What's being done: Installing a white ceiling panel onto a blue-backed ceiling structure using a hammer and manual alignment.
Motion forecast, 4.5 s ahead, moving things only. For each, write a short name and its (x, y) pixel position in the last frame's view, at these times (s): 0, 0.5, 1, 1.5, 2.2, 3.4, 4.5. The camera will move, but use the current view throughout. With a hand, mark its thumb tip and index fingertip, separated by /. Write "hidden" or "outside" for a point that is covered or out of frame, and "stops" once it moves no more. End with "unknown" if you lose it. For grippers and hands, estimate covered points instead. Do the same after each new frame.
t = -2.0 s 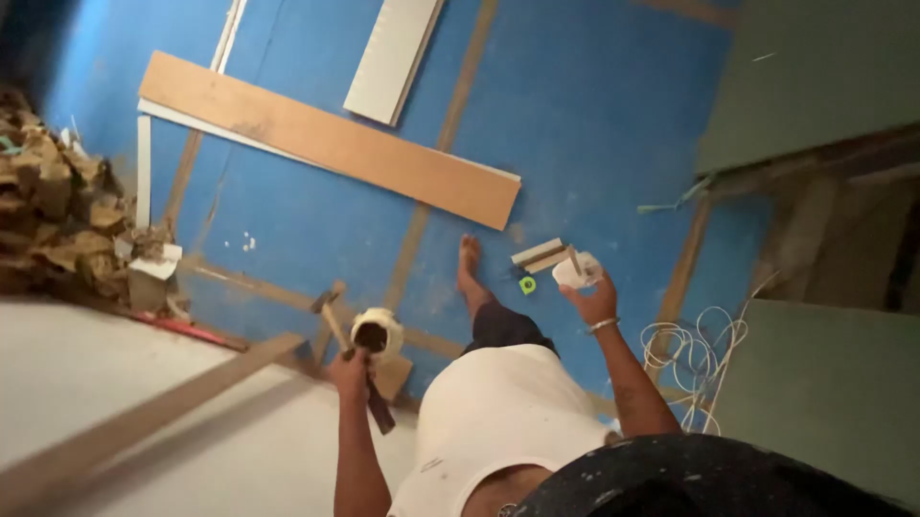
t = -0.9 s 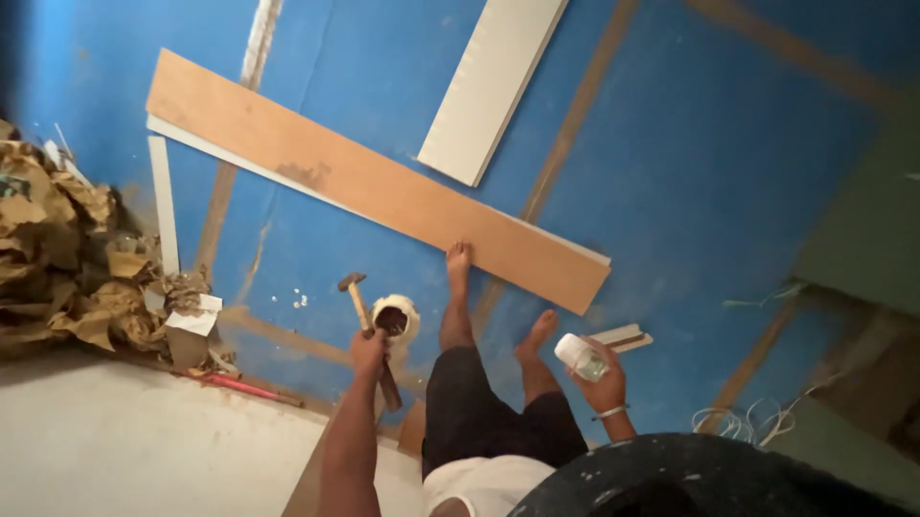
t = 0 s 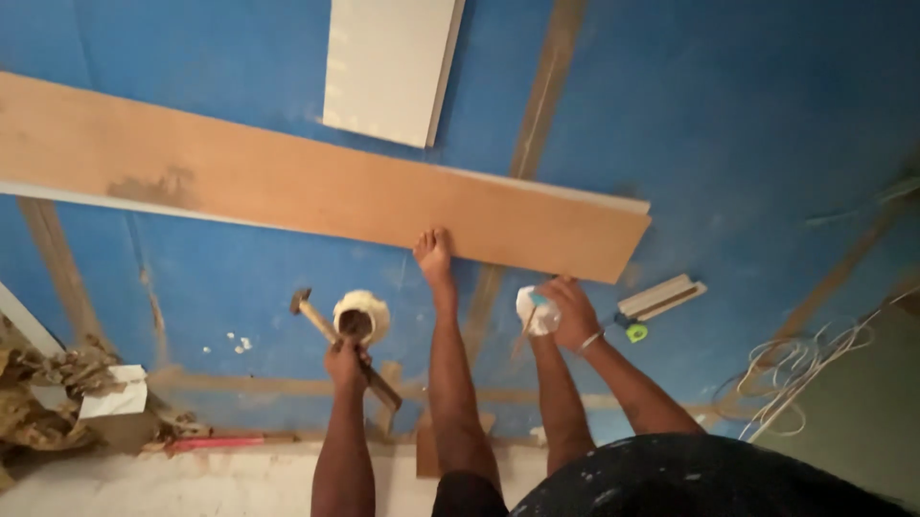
wooden-handled hammer: (339, 348) (463, 246) (576, 282) (604, 330) (580, 324) (587, 334) (587, 334)
cream round container with dark contents: (359, 319) (487, 252) (583, 298) (602, 337) (581, 327) stops
small white plastic glue container with stick: (538, 310) (569, 285) (640, 327) (648, 360) (622, 354) stops
left hand: (356, 335)/(352, 339) (472, 254)/(461, 230) (575, 293)/(573, 282) (600, 334)/(604, 326) (581, 324)/(580, 320) (545, 288)/(545, 282) (426, 239)/(425, 233)
right hand: (537, 320)/(534, 293) (551, 287)/(569, 275) (627, 322)/(617, 314) (605, 321)/(593, 306) (576, 353)/(575, 362) (575, 347)/(580, 349) (514, 277)/(520, 271)

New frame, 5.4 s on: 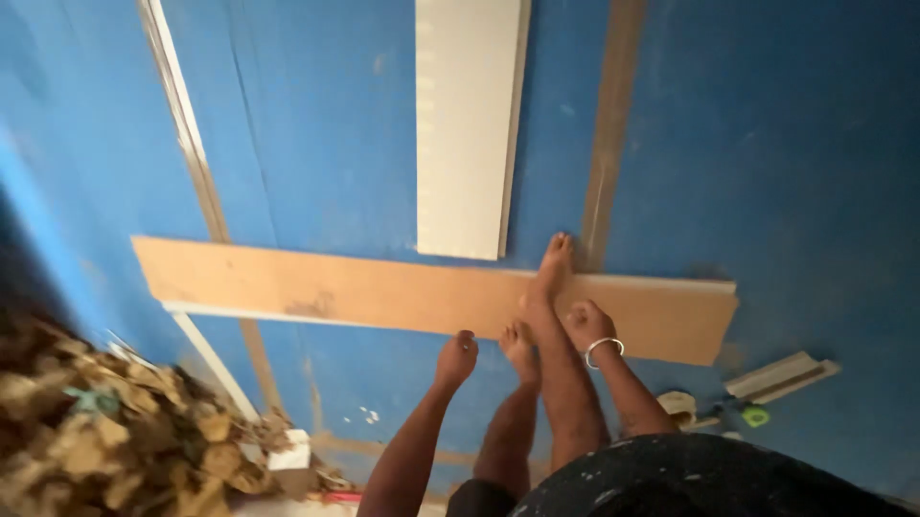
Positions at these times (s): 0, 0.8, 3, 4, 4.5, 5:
left hand: (470, 339)/(468, 333) (412, 192)/(411, 186) (302, 119)/(297, 114) (65, 17)/(78, 32) outside outside
right hand: (568, 315)/(575, 308) (578, 267)/(583, 268) (361, 287)/(373, 287) (375, 4)/(383, 10) outside outside

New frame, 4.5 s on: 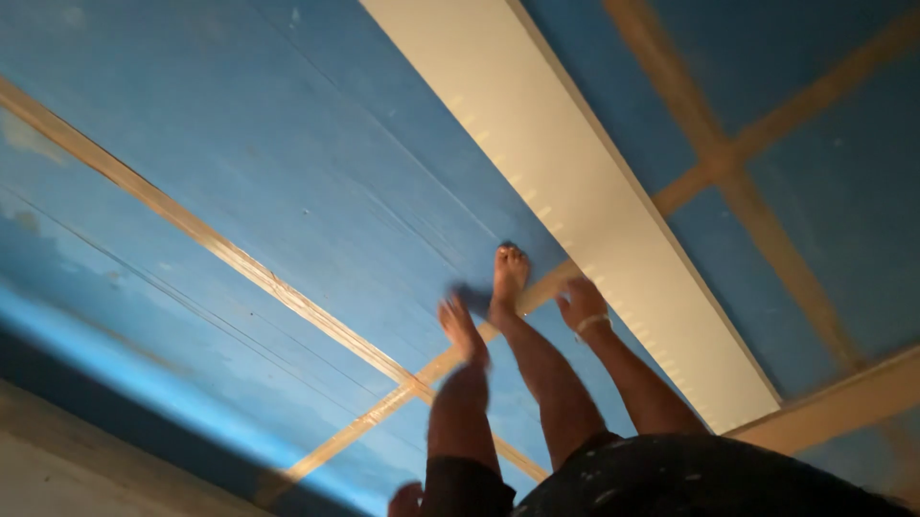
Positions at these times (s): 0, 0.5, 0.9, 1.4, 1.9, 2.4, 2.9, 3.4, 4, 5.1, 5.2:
small wad of masking tape scraps: hidden hidden hidden hidden hidden (479, 130) (474, 162) (470, 162) (473, 156) (490, 185) (490, 182)
left hand: (409, 467)/(415, 464) (409, 235)/(413, 233) (453, 176)/(461, 172) (476, 115)/(486, 116) (472, 111)/(483, 112) (478, 119)/(479, 124) (469, 154)/(474, 149) (467, 151)/(473, 151) (469, 145)/(476, 146) (488, 174)/(490, 183) (487, 172)/(489, 182)
right hand: (559, 296)/(561, 292) (488, 125)/(488, 120) (477, 101)/(476, 100) (484, 100)/(483, 99) (490, 91)/(491, 91) (486, 128)/(487, 126) (496, 116)/(494, 116) (500, 115)/(497, 117) (492, 124)/(496, 123) (503, 127)/(501, 130) (504, 128)/(502, 132)

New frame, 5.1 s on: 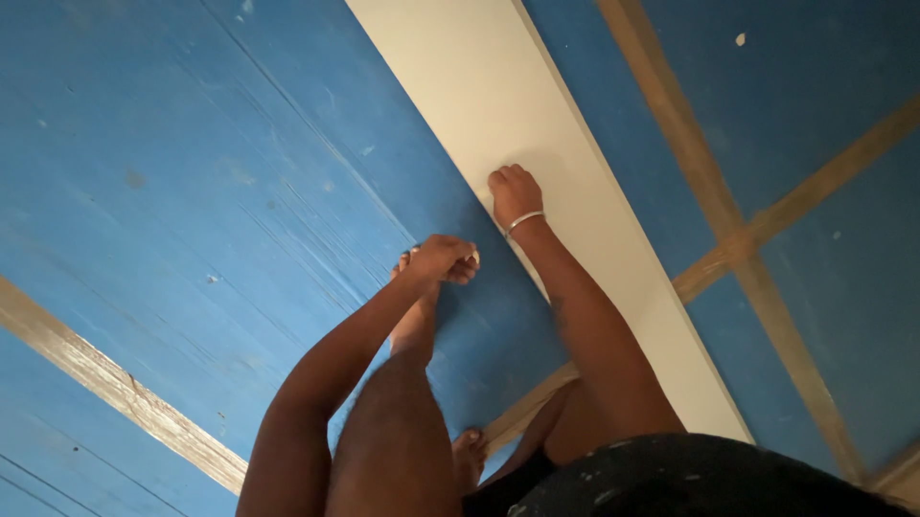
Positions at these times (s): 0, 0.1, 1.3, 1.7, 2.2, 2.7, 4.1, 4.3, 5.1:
small wad of masking tape scraps: (474, 258) (474, 255) (495, 301) (498, 308) (496, 302) (487, 280) (483, 300) (488, 298) (492, 284)
left hand: (473, 244)/(473, 257) (471, 242)/(472, 255) (497, 288)/(494, 296) (502, 297)/(503, 303) (499, 291)/(502, 293) (484, 270)/(489, 271) (488, 290)/(491, 293) (491, 288)/(494, 291) (493, 274)/(497, 280)
right hand: (497, 186)/(494, 190) (498, 188)/(497, 192) (521, 223)/(522, 220) (520, 224)/(519, 225) (518, 223)/(519, 226) (512, 228)/(518, 232) (524, 242)/(524, 242) (528, 243)/(529, 243) (503, 287)/(504, 286)

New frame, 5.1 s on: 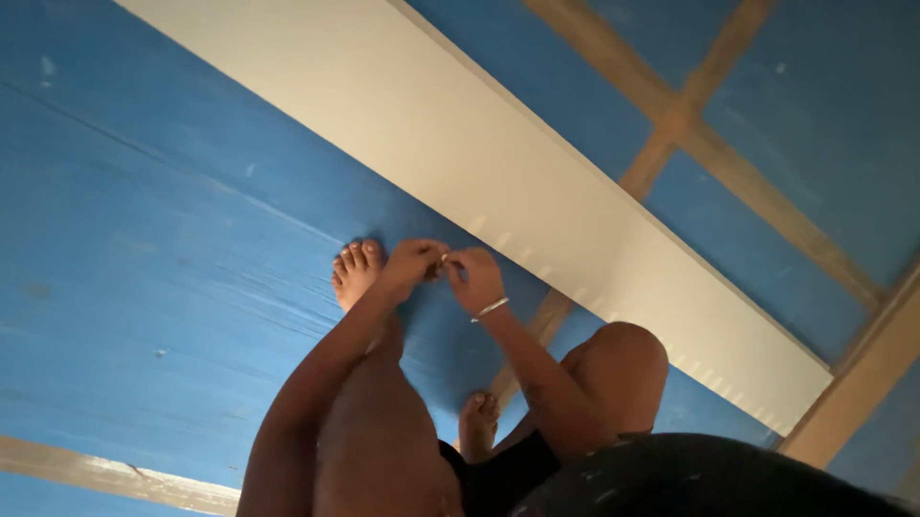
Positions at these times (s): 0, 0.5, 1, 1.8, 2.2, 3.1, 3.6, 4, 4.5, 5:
small wad of masking tape scraps: (441, 261) (435, 290) (438, 288) (451, 283) (455, 297) (458, 297) (467, 295) (466, 315) stops
left hand: (440, 250)/(447, 253) (433, 283)/(438, 288) (436, 279)/(439, 286) (453, 274)/(461, 274) (459, 288)/(464, 290) (460, 284)/(464, 289) (471, 285)/(476, 289) (470, 306)/(473, 309) (466, 299)/(468, 305) (469, 302)/(471, 302)
right hand: (450, 262)/(451, 260) (457, 231)/(459, 228) (466, 235)/(465, 232) (458, 282)/(460, 280) (501, 248)/(502, 247) (498, 248)/(500, 249) (482, 295)/(482, 293) (523, 272)/(524, 270) (517, 270)/(516, 268) (514, 264)/(518, 267)

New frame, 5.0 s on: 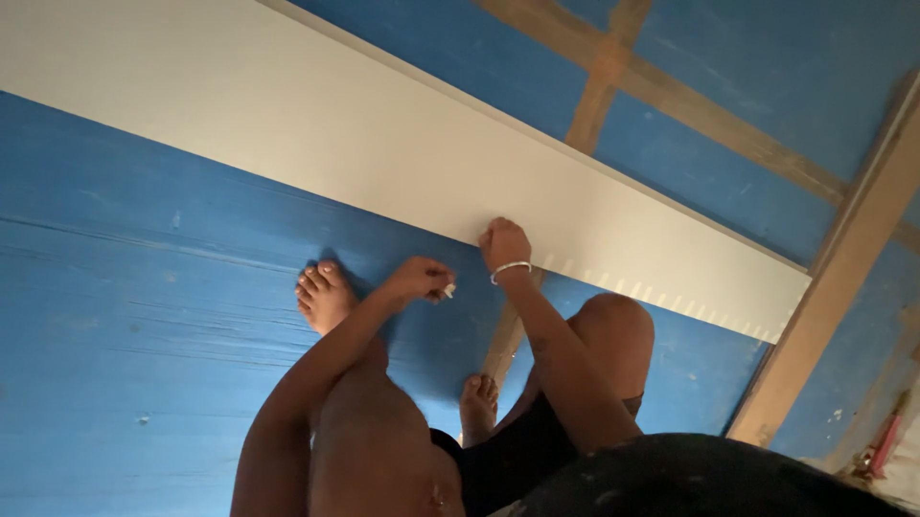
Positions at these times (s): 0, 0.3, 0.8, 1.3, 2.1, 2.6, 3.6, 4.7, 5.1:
small wad of masking tape scraps: (448, 290) (455, 285) (441, 293) (421, 450) outside outside outside outside hidden
left hand: (450, 278)/(453, 277) (454, 271)/(458, 263) (445, 282)/(449, 283) outside outside outside outside outside outside
right hand: (488, 231)/(492, 233) (487, 255)/(490, 257) (482, 299)/(470, 286) unknown

